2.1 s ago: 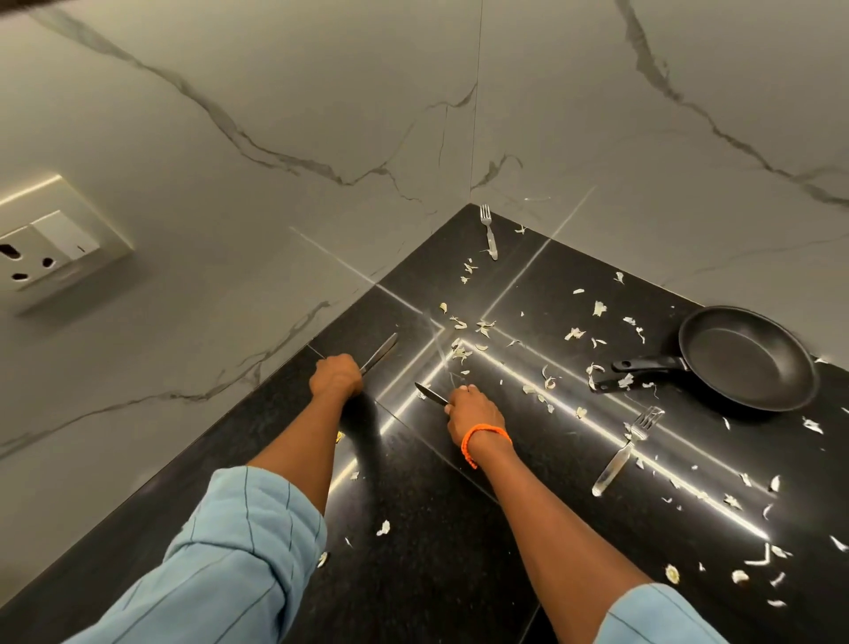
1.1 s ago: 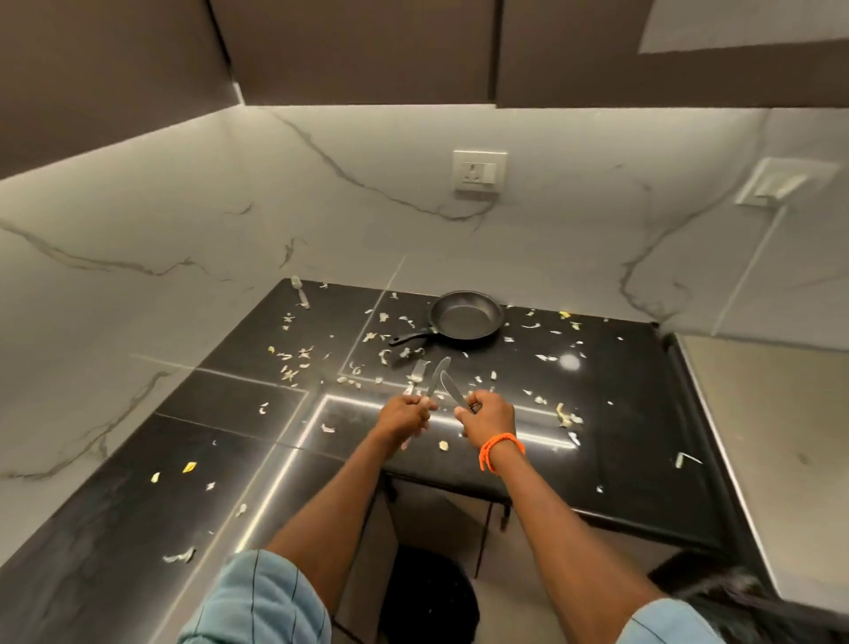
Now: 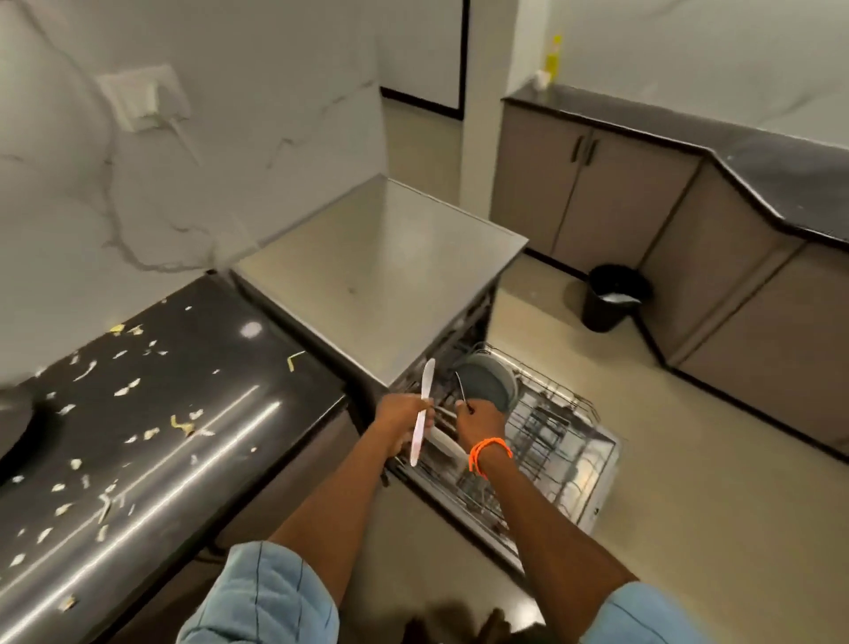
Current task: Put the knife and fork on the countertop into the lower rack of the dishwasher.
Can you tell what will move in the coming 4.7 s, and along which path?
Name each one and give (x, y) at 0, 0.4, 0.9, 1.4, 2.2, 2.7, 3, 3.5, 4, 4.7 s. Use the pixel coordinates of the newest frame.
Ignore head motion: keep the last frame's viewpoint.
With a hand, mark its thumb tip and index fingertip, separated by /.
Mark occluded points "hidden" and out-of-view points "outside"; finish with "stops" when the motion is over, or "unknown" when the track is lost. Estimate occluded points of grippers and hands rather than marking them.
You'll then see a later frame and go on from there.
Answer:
silver table knife: (422, 412) (524, 411) (548, 435) (525, 464) hidden hidden hidden hidden hidden hidden
small knife: (463, 396) (563, 425) (592, 451) (553, 464) hidden hidden hidden hidden hidden hidden
left hand: (430, 409)/(434, 412) (528, 421)/(527, 425) (547, 441)/(539, 448) (523, 467)/(518, 469) (517, 479)/(515, 479) (511, 479)/(512, 482) (511, 480)/(512, 482) (514, 472)/(517, 476) (514, 420)/(513, 431) (372, 400)/(381, 406)
right hand: (460, 403)/(457, 426) (565, 432)/(564, 452) (585, 461)/(585, 470) (545, 475)/(549, 473) (527, 487)/(527, 483) (528, 488)/(528, 484) (527, 487)/(528, 485) (533, 477)/(535, 480) (537, 436)/(536, 441) (408, 378)/(415, 386)

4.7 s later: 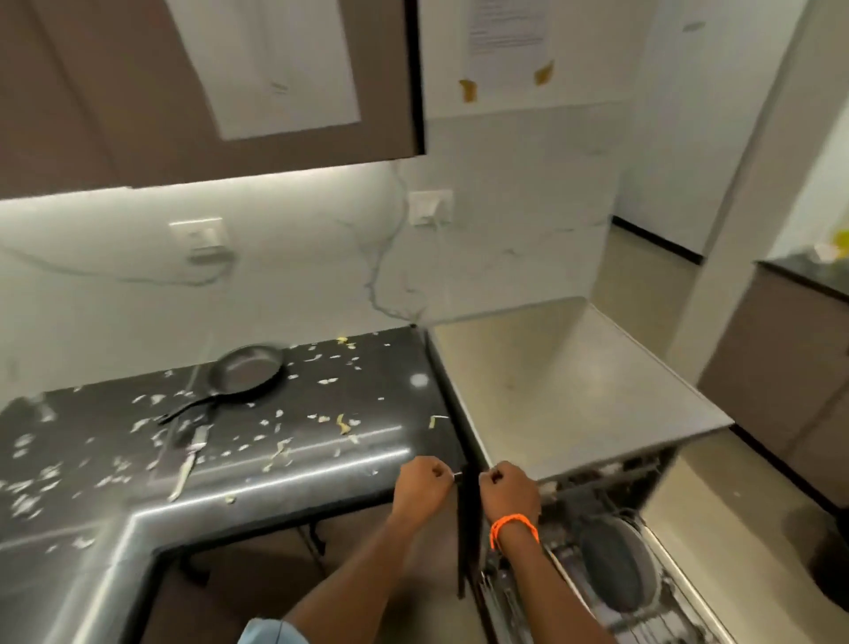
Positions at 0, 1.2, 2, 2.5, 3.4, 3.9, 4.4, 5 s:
silver fork: (190, 461) (190, 461) (127, 478) (102, 464) (88, 441) (90, 442) (89, 437) (101, 431)
silver fork: (42, 408) (42, 408) (42, 408) (42, 408) (6, 422) (34, 420) (44, 445) (13, 429)
left hand: (446, 480)/(451, 490) (115, 523)/(123, 518) (52, 516)/(63, 511) (21, 485)/(21, 487) (14, 439)/(12, 448) (26, 435)/(16, 443) (32, 466)/(29, 476) outside/(13, 447)
right hand: (485, 476)/(489, 487) (177, 474)/(180, 478) (119, 472)/(127, 470) (102, 460)/(99, 461) (75, 438)/(78, 446) stops

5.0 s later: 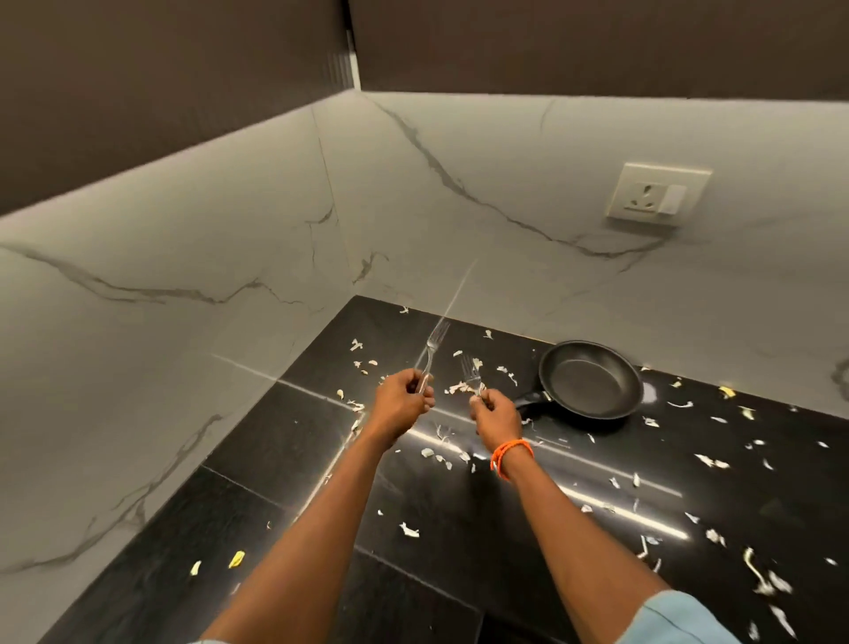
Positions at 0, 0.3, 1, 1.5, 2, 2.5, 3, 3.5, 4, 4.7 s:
silver fork: (479, 390) (528, 408) outside outside hidden hidden hidden outside outside outside
silver fork: (428, 361) (488, 393) (834, 591) outside hidden hidden outside outside outside outside
left hand: (417, 404)/(431, 389) (478, 407)/(489, 411) (802, 582)/(811, 610) outside outside unknown
right hand: (473, 400)/(473, 410) (519, 414)/(516, 427) outside/(845, 629) outside unknown

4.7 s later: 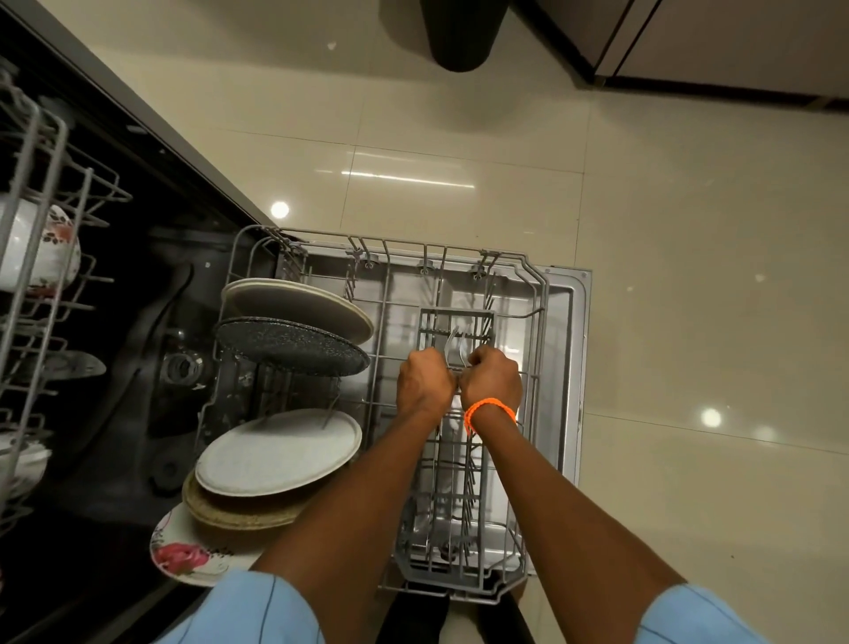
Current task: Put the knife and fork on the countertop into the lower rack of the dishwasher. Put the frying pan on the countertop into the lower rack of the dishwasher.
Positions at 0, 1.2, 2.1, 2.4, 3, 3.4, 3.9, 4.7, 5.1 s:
left hand: (445, 374)/(442, 380) (37, 453)/(8, 628) unknown
right hand: (476, 373)/(469, 366) (109, 437)/(135, 509) unknown

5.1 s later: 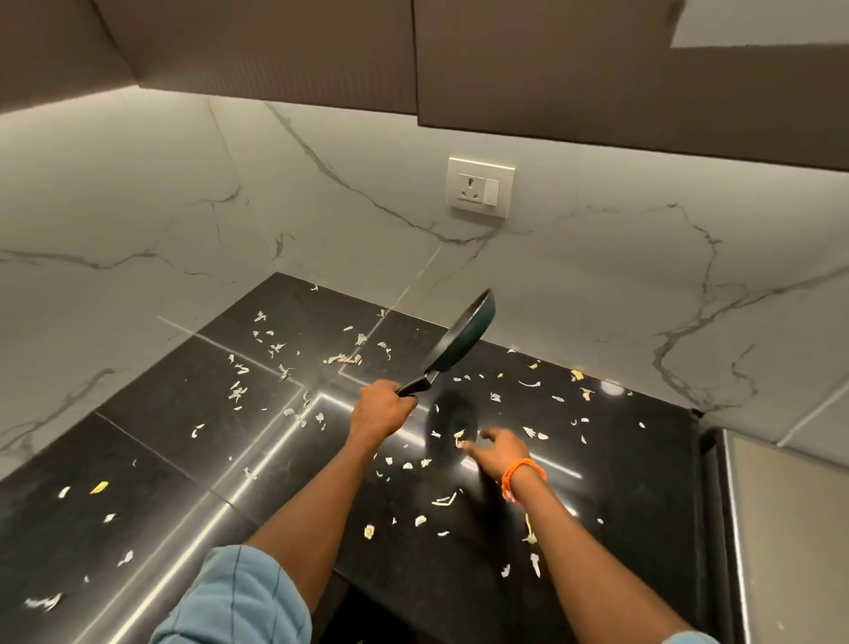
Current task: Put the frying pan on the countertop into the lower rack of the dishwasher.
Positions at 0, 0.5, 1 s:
teal frying pan with black handle: (460, 333) (583, 429) outside
left hand: (414, 401)/(406, 410) (497, 560)/(487, 562) outside
right hand: (461, 446)/(479, 440) (607, 541)/(595, 569) outside

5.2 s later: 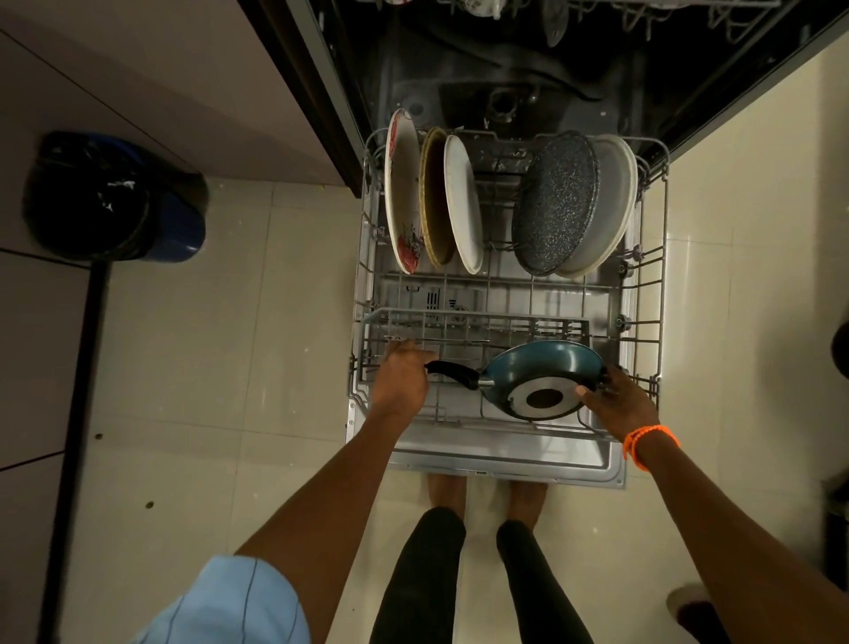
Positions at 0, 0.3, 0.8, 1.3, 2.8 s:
lower dishwasher wire rack: (508, 285) (508, 285) (508, 285) (503, 285) (507, 167)
left hand: (421, 369)/(435, 350) (408, 383)/(429, 362) (406, 377)/(402, 365) (440, 426)/(439, 453) (497, 250)/(496, 266)
right hand: (574, 391)/(590, 374) (572, 393)/(590, 371) (570, 391)/(592, 371) (533, 440)/(529, 454) (535, 254)/(528, 260)

